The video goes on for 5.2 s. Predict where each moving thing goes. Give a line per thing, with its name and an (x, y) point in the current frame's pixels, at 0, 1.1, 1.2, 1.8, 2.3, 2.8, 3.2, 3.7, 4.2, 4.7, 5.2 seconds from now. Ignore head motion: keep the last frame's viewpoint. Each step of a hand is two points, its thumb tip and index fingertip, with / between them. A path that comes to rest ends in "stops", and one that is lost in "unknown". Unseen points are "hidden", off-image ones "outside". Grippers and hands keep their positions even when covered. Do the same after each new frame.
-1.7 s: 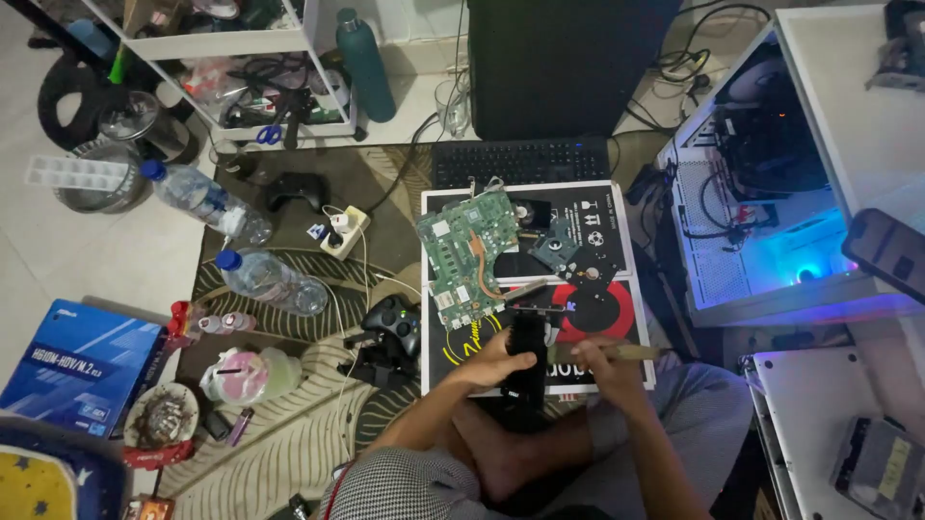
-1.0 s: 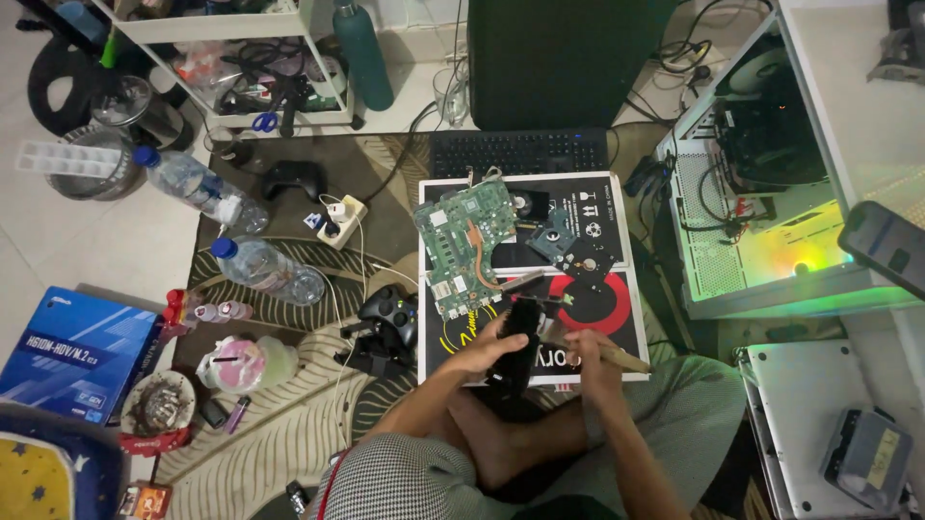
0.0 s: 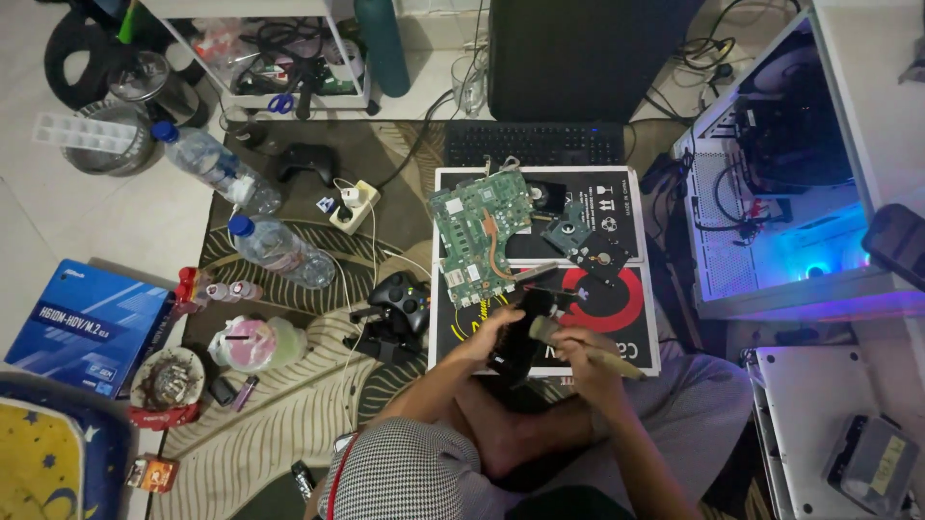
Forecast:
black graphics card: (523, 335) (523, 340) (523, 342) (522, 339) (524, 340) (525, 344) (525, 342) (528, 344) (542, 345) stops
wooden-handled paintbrush: (584, 348) (586, 349) (577, 369) (595, 349) (586, 359) (578, 365) (579, 346) (578, 357) (595, 344) (586, 360) (594, 343)
left hand: (523, 310)/(531, 308) (531, 320)/(531, 308) (534, 323)/(539, 307) (532, 322)/(540, 309) (529, 322)/(531, 308) (528, 324)/(541, 313) (533, 327)/(542, 311) stops
right hand: (562, 338)/(553, 338) (564, 336)/(557, 336) (548, 356)/(545, 377) (574, 335)/(562, 341) (566, 350)/(555, 352) (556, 361)/(547, 367) (551, 339)/(544, 342) (549, 342)/(546, 359) (568, 327)/(566, 348) (558, 343)/(556, 369) (574, 330)/(564, 337)

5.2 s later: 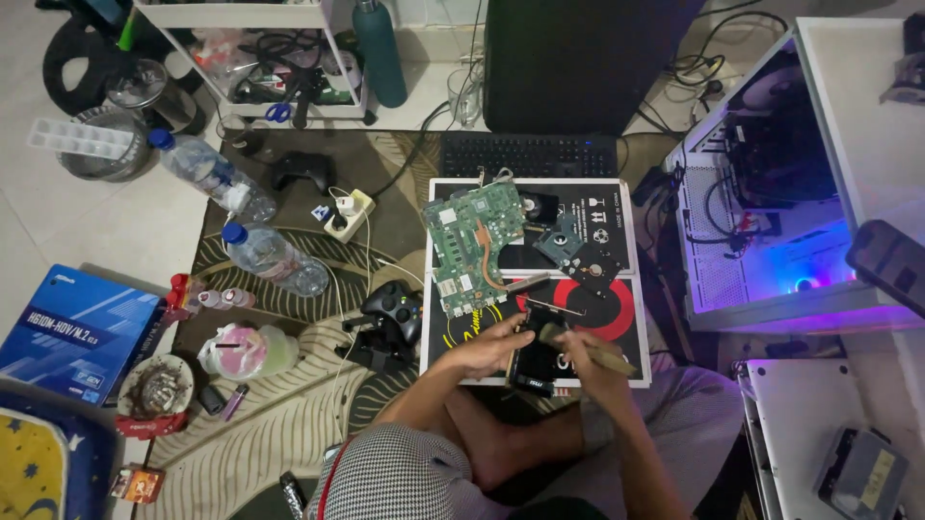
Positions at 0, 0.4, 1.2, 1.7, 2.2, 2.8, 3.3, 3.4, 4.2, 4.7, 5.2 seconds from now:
black graphics card: (538, 350) (538, 350) (537, 349) (565, 352) (578, 381) (586, 389) (593, 414) (593, 407) (583, 372) (528, 332) (523, 333)
wooden-handled paintbrush: (587, 350) (579, 357) (581, 354) (604, 312) (562, 271) (570, 265) (570, 261) (569, 260) (568, 275) (617, 296) (582, 328)
left hand: (533, 333)/(538, 319) (532, 335)/(536, 321) (531, 333)/(533, 319) (562, 383)/(568, 333) (578, 401)/(592, 360) (569, 411)/(603, 364) (578, 436)/(581, 408) (576, 427)/(596, 397) (578, 401)/(580, 355) (543, 333)/(529, 291) (532, 328)/(521, 301)
right hand: (567, 336)/(557, 343) (553, 345)/(547, 355) (551, 338)/(549, 353) (605, 291)/(604, 283) (553, 252)/(551, 244) (559, 251)/(561, 241) (559, 247)/(561, 236) (557, 248)/(559, 237) (555, 256)/(557, 250) (606, 282)/(603, 277) (566, 324)/(558, 315)

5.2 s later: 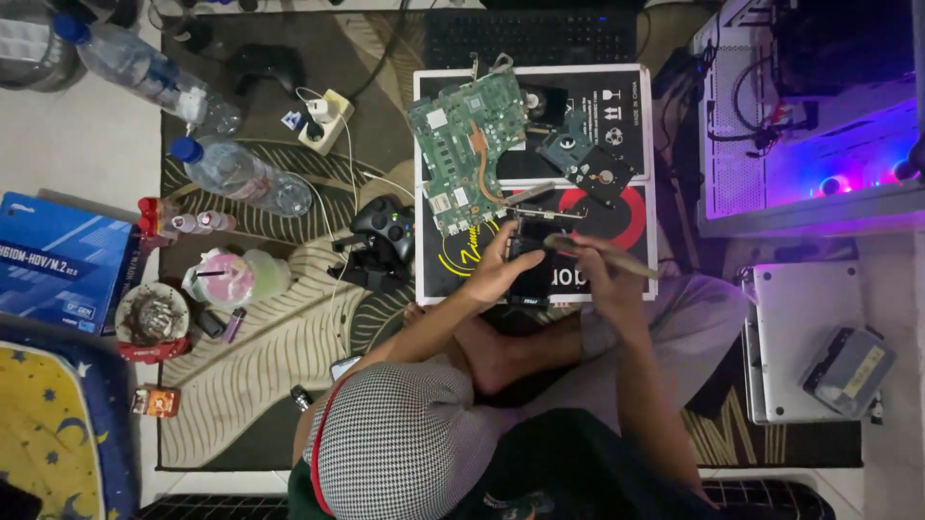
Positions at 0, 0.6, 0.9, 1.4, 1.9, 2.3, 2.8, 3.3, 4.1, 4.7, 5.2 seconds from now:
right hand: (582, 251)/(573, 240) (581, 237)/(574, 237) (587, 234)/(575, 244) (587, 239)/(579, 262) (598, 236)/(579, 260) (608, 236)/(584, 251) (605, 244)/(578, 252) (604, 248)/(581, 254) (619, 245)/(586, 261) (619, 240)/(583, 259) (621, 240)/(585, 253)

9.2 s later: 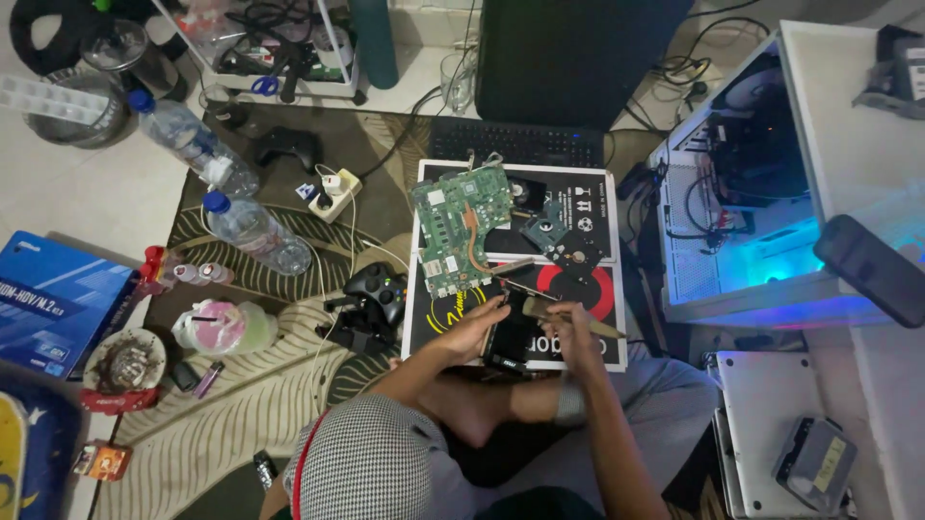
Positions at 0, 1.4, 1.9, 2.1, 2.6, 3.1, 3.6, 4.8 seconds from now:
right hand: (582, 308)/(552, 312) (568, 307)/(536, 315) (565, 307)/(535, 314) (563, 306)/(534, 312) (566, 307)/(535, 319) (567, 308)/(532, 318) (564, 307)/(533, 316) (558, 307)/(531, 315)

